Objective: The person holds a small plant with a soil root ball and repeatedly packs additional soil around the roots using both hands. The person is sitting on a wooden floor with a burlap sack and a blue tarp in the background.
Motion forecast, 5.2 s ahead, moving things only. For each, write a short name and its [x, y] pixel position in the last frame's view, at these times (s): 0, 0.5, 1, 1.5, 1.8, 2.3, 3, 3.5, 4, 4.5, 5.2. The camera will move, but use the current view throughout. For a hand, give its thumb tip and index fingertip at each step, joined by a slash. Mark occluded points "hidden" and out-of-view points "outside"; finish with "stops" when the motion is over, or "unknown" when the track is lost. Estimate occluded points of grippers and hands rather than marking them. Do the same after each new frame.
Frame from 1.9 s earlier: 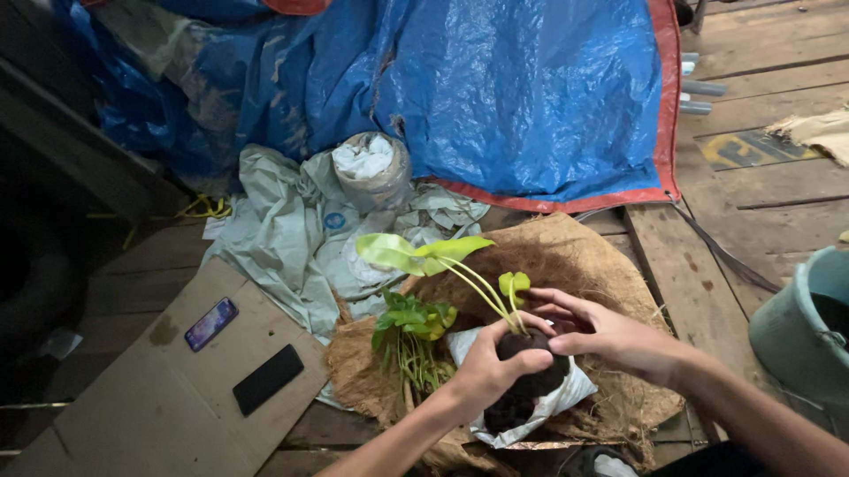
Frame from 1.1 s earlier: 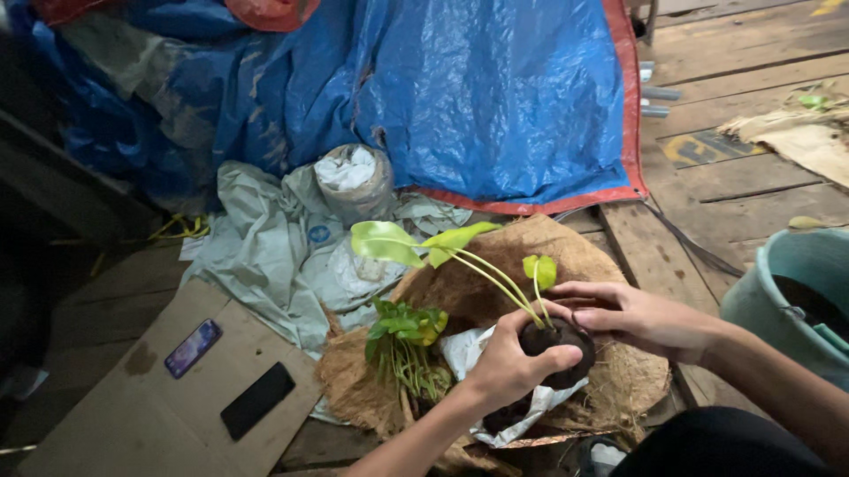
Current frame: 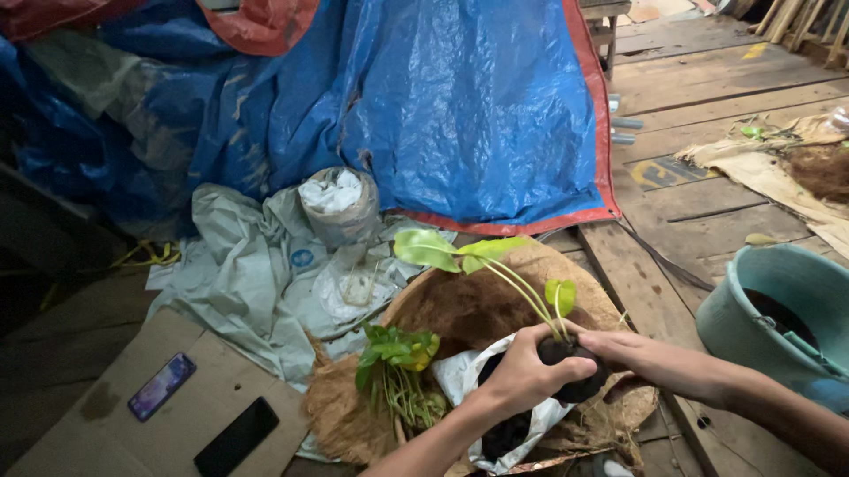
small green plant with dark soil root ball: [570, 360] [553, 346] [537, 340] [539, 328] [533, 335] [520, 353] [502, 352] [500, 349] [502, 343] [503, 344] [508, 366]
left hand: [587, 367]/[589, 348] [566, 342]/[570, 333] [514, 307]/[542, 305] [518, 312]/[538, 290] [527, 338]/[516, 301] [523, 362]/[502, 322] [513, 359]/[484, 327] [509, 351]/[481, 331] [506, 341]/[486, 323] [512, 341]/[503, 317] [473, 350]/[502, 335]
right hand: [587, 335]/[566, 333] [581, 330]/[551, 313] [563, 343]/[539, 311] [560, 327]/[540, 300] [547, 328]/[524, 305] [533, 340]/[510, 324] [519, 337]/[495, 317] [519, 333]/[498, 311] [521, 336]/[504, 302] [522, 337]/[501, 311] [521, 359]/[510, 330]

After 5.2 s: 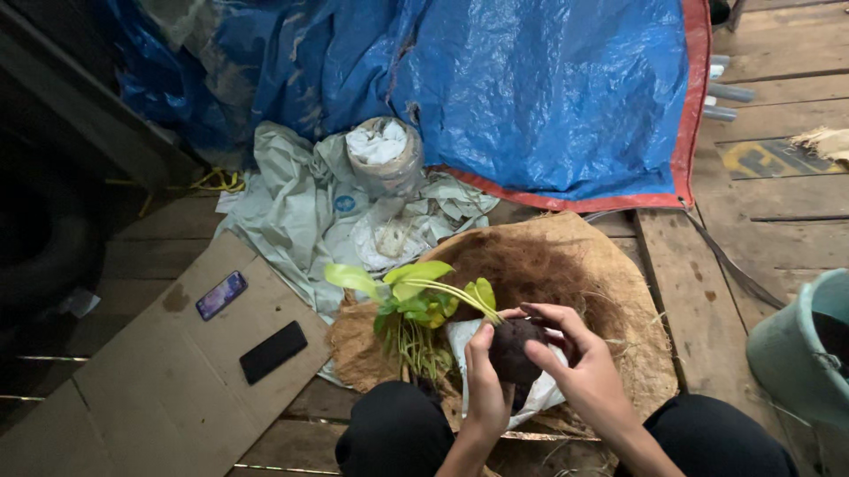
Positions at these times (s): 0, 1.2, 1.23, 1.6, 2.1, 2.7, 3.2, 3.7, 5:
small green plant with dark soil root ball: [516, 348] [528, 354] [530, 353] [539, 345] [538, 340] [534, 334] [505, 350] [510, 352] [515, 323]
left hand: [483, 325]/[518, 315] [495, 326]/[532, 326] [497, 325]/[530, 323] [497, 318]/[532, 315] [485, 318]/[504, 281] [475, 324]/[502, 292] [470, 313]/[502, 293] [473, 320]/[502, 297] [473, 313]/[502, 292]
right hand: [531, 345]/[527, 312] [540, 332]/[543, 289] [537, 334]/[540, 289] [529, 333]/[532, 285] [510, 334]/[511, 328] [509, 328]/[513, 318] [513, 346]/[495, 321] [528, 338]/[508, 306] [506, 364]/[528, 289]

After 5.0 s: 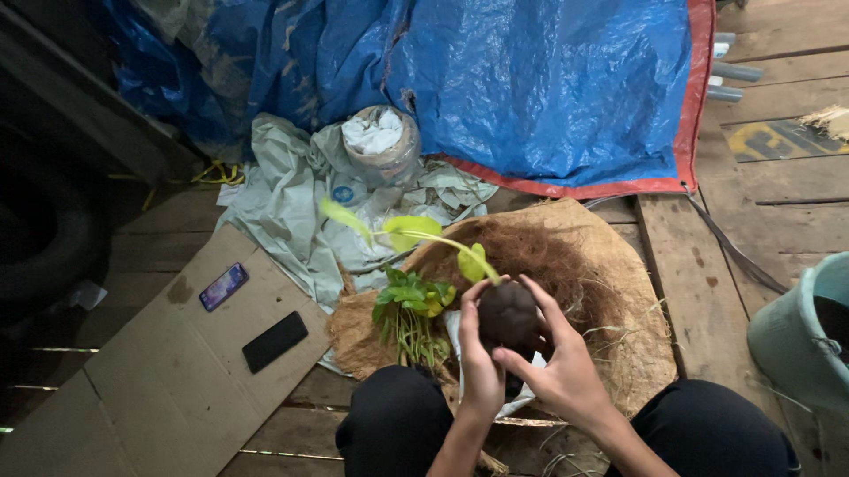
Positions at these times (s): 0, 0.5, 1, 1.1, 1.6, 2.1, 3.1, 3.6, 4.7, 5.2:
small green plant with dark soil root ball: [508, 314] [521, 311] [498, 333] [500, 335] [532, 347] [539, 350] [540, 355] [537, 347] [499, 345] [499, 343]
left hand: [465, 304]/[495, 283] [463, 291]/[494, 274] [455, 301]/[500, 275] [462, 302]/[509, 285] [509, 321]/[541, 313] [502, 316]/[531, 300] [494, 321]/[533, 311] [502, 312]/[543, 309] [464, 313]/[493, 313] [464, 311]/[491, 314]
right hand: [498, 355]/[522, 279] [510, 349]/[527, 278] [489, 381]/[499, 290] [493, 381]/[501, 293] [508, 369]/[511, 290] [514, 364]/[516, 305] [515, 361]/[515, 340] [519, 355]/[528, 301] [510, 376]/[508, 337] [515, 372]/[517, 337]

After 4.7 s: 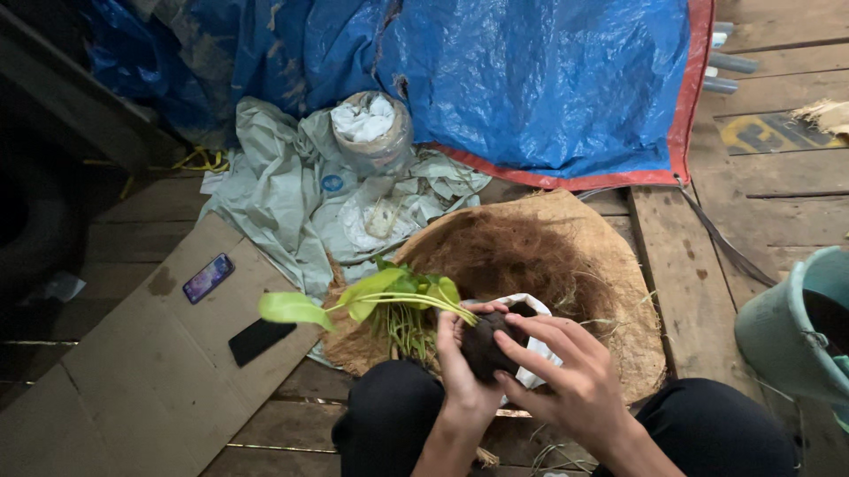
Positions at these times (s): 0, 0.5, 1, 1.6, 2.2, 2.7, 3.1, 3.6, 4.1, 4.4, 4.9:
small green plant with dark soil root ball: [491, 343] [491, 342] [489, 341] [492, 339] [494, 338] [490, 336] [489, 337] [470, 350] [468, 348] [482, 341] [513, 334]
left hand: [455, 310]/[485, 311] [455, 308]/[483, 312] [458, 307]/[483, 306] [462, 307]/[487, 303] [466, 303]/[487, 300] [461, 301]/[482, 302] [462, 299]/[480, 304] [441, 311]/[462, 311] [443, 313]/[458, 309] [450, 306]/[472, 302] [472, 299]/[515, 282]
right hand: [502, 376]/[500, 337] [507, 372]/[509, 336] [512, 354]/[516, 337] [512, 356]/[515, 333] [527, 329]/[524, 330] [527, 302]/[524, 275] [506, 299]/[508, 291] [491, 323]/[485, 301] [482, 374]/[480, 309] [497, 370]/[497, 301] [503, 367]/[522, 295]

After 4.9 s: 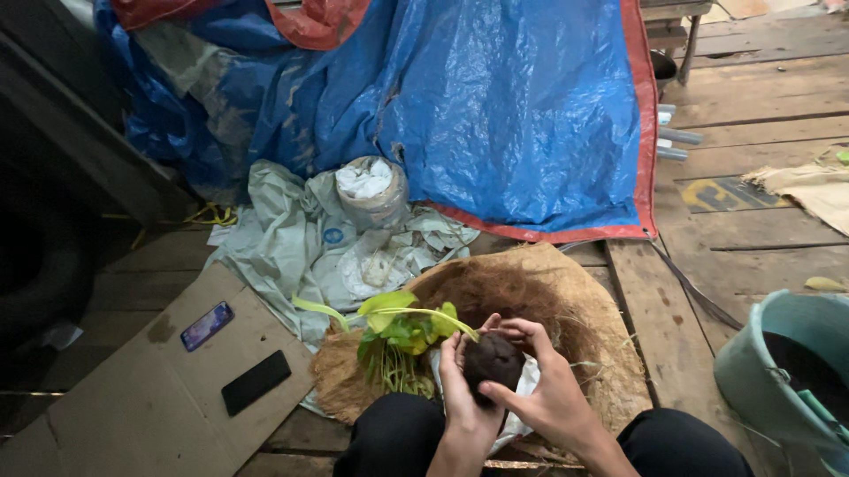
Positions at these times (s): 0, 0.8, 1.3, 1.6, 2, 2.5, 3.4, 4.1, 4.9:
small green plant with dark soil root ball: [492, 362] [503, 364] [509, 369] [497, 368] [513, 376] [523, 376] [504, 370] [496, 369] [493, 372]
left hand: [457, 333]/[494, 317] [469, 335]/[495, 314] [473, 341]/[500, 322] [467, 340]/[492, 322] [488, 346]/[520, 346] [497, 340]/[531, 346] [461, 345]/[482, 324] [448, 340]/[482, 315] [444, 343]/[471, 335]
right hand: [483, 387]/[498, 324] [489, 395]/[501, 327] [485, 381]/[497, 336] [475, 379]/[488, 332] [518, 373]/[518, 311] [530, 372]/[530, 313] [481, 368]/[487, 351] [477, 370]/[484, 336] [471, 381]/[474, 344]

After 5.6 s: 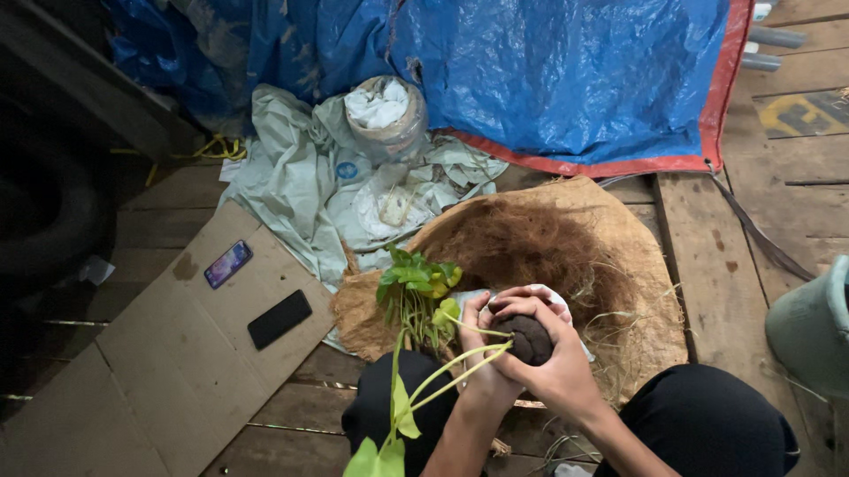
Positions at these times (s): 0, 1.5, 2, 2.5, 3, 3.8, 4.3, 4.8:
small green plant with dark soil root ball: [523, 339] [539, 336] [541, 337] [540, 337] [541, 337] [528, 328] stops
left hand: [482, 295]/[527, 292] [491, 283]/[503, 279] [488, 280]/[496, 278] [485, 279]/[494, 270] [495, 280]/[494, 266] [479, 282]/[523, 262] [482, 285]/[523, 278] [478, 291]/[501, 275]
right hand: [495, 359]/[498, 319] [515, 351]/[513, 297] [520, 352]/[515, 299] [518, 352]/[516, 297] [519, 352]/[518, 299] [501, 333]/[509, 298] [497, 349]/[530, 265] [496, 344]/[504, 297]

